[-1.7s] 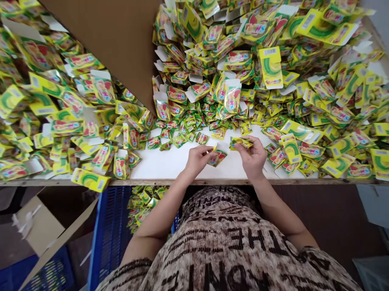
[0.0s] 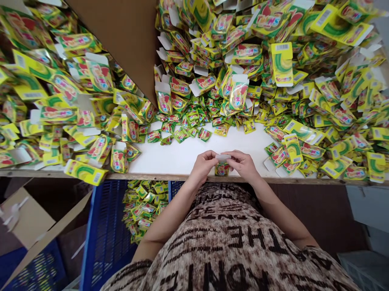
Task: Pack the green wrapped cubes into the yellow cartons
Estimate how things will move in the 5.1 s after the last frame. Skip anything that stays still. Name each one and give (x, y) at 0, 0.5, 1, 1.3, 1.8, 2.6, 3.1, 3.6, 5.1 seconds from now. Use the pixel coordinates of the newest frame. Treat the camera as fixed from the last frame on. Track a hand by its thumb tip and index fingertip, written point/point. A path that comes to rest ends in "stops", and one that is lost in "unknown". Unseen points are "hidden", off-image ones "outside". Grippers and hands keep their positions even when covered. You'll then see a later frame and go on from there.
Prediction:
yellow carton: (222, 167) (222, 166) (222, 167) (221, 167) (158, 208) hidden hidden hidden hidden
bunch of green wrapped cubes: hidden hidden hidden hidden (225, 127) (221, 145) (252, 161) (256, 145) hidden
yellow carton: hidden hidden hidden hidden hidden hidden (263, 140) (241, 155) (229, 166)
left hand: (221, 161)/(220, 159) (223, 155)/(222, 152) (222, 161)/(224, 157) (225, 166)/(227, 158) (164, 204)/(164, 199) (218, 148)/(217, 147) (258, 148)/(265, 137) (239, 155)/(240, 150) (229, 160)/(227, 156)
right hand: (226, 160)/(222, 155) (225, 156)/(224, 154) (225, 161)/(225, 156) (227, 160)/(225, 161) (219, 131)/(221, 126) (221, 146)/(222, 140) (250, 164)/(250, 159) (255, 144)/(256, 140) (234, 156)/(229, 154)

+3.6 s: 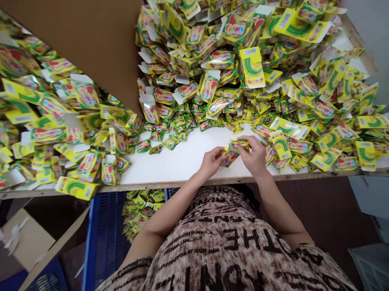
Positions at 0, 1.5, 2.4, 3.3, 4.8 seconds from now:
yellow carton: (229, 157) (216, 169) (216, 170) (153, 215) hidden
heap of yellow cartons and green cubes: hidden (213, 101) (213, 101) (213, 101) (213, 114)
left hand: (226, 157)/(227, 151) (214, 162)/(213, 159) (215, 168)/(216, 161) (163, 202)/(165, 199) (200, 114)/(194, 110)
right hand: (238, 145)/(239, 141) (218, 159)/(215, 157) (218, 164)/(216, 162) (222, 163)/(220, 161) unknown

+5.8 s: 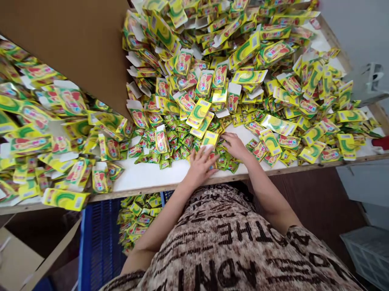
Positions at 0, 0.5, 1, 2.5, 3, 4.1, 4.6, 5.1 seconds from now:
yellow carton: (211, 162) (203, 167) (202, 168) (199, 162) (205, 167) (201, 173) (200, 172) (199, 169)
bunch of green wrapped cubes: hidden hidden (229, 157) (215, 164) (211, 159) hidden hidden hidden
left hand: (217, 171)/(220, 158) (201, 165)/(210, 159) (196, 172)/(210, 168) (213, 169)/(206, 156) (212, 167)/(211, 163) (198, 167)/(202, 164) (198, 171)/(197, 165) (192, 162)/(192, 158)
right hand: (227, 141)/(223, 134) (237, 140)/(233, 136) (223, 162)/(223, 156) (211, 163)/(214, 159) (209, 159)/(207, 156) (205, 169)/(203, 167) (199, 170)/(197, 164) (198, 161)/(195, 159)

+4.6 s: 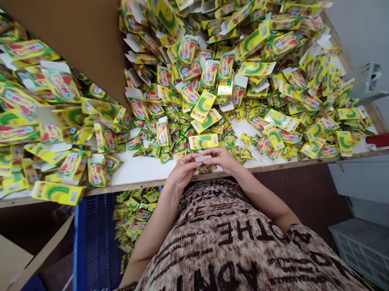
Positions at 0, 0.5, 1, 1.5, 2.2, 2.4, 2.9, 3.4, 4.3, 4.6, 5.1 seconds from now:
yellow carton: (204, 141) (204, 141) (204, 141) (204, 141) (204, 141) (204, 141) (207, 153) (201, 163) (215, 166) stops
bunch of green wrapped cubes: hidden hidden hidden (244, 140) (242, 156) (240, 159) (243, 151) (232, 151) (216, 153) (214, 157) hidden
left hand: (204, 164)/(202, 158) (196, 155)/(196, 151) (200, 162)/(200, 159) (204, 165)/(207, 156) (152, 212)/(148, 213) (179, 173)/(181, 168) (195, 156)/(204, 149) (204, 164)/(199, 160) (218, 163)/(216, 159) (219, 163)/(218, 159) (220, 165)/(219, 162)
right hand: (204, 162)/(201, 157) (203, 154)/(199, 152) (204, 161)/(201, 158) (243, 140)/(244, 134) (239, 158)/(241, 159) (237, 160)/(240, 159) (235, 155)/(236, 150) (223, 156)/(223, 151) (222, 158)/(215, 158) (221, 157)/(218, 159) (217, 166)/(213, 162)

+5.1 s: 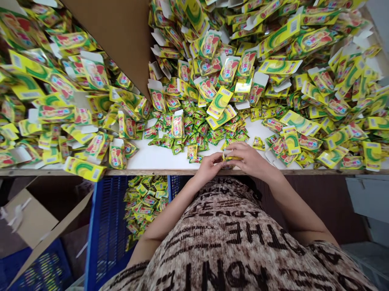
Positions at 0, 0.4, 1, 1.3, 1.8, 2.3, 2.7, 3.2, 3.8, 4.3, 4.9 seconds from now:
yellow carton: (227, 161) (226, 160) (227, 155) (223, 156) (223, 159) (225, 162) (213, 156) (219, 154) (219, 156) (216, 156) (215, 159)
bunch of green wrapped cubes: hidden hidden hidden hidden hidden hidden (251, 154) (252, 151) (253, 136) (231, 145) (218, 150)
left hand: (230, 162)/(229, 159) (230, 165)/(229, 163) (231, 161)/(234, 156) (228, 161)/(228, 154) (216, 158)/(219, 152) (216, 164)/(222, 157) (219, 160)/(213, 153) (223, 158)/(219, 152) (222, 159)/(219, 154) stops
right hand: (227, 162)/(222, 159) (228, 165)/(228, 166) (259, 139)/(259, 138) (247, 161)/(238, 159) (226, 169)/(220, 170) (229, 175)/(222, 170) (262, 160)/(255, 156) (247, 152)/(253, 154) (248, 138)/(248, 133) (230, 146)/(232, 142) (221, 150)/(217, 149)

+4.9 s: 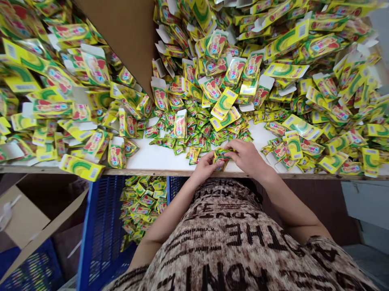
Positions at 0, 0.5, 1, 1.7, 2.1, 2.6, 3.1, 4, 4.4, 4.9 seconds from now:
left hand: (225, 162)/(223, 158) (218, 157)/(225, 155) (221, 156)/(226, 149) (225, 155)/(224, 153) (222, 162)/(223, 156) (223, 163)/(219, 151) (222, 163)/(220, 152) (221, 161)/(219, 161) (222, 163)/(220, 161) (221, 162)/(223, 160)
right hand: (225, 152)/(221, 152) (230, 157)/(228, 154) (224, 156)/(221, 154) (226, 155)/(225, 152) (229, 159)/(226, 157) (225, 159)/(220, 158) stops

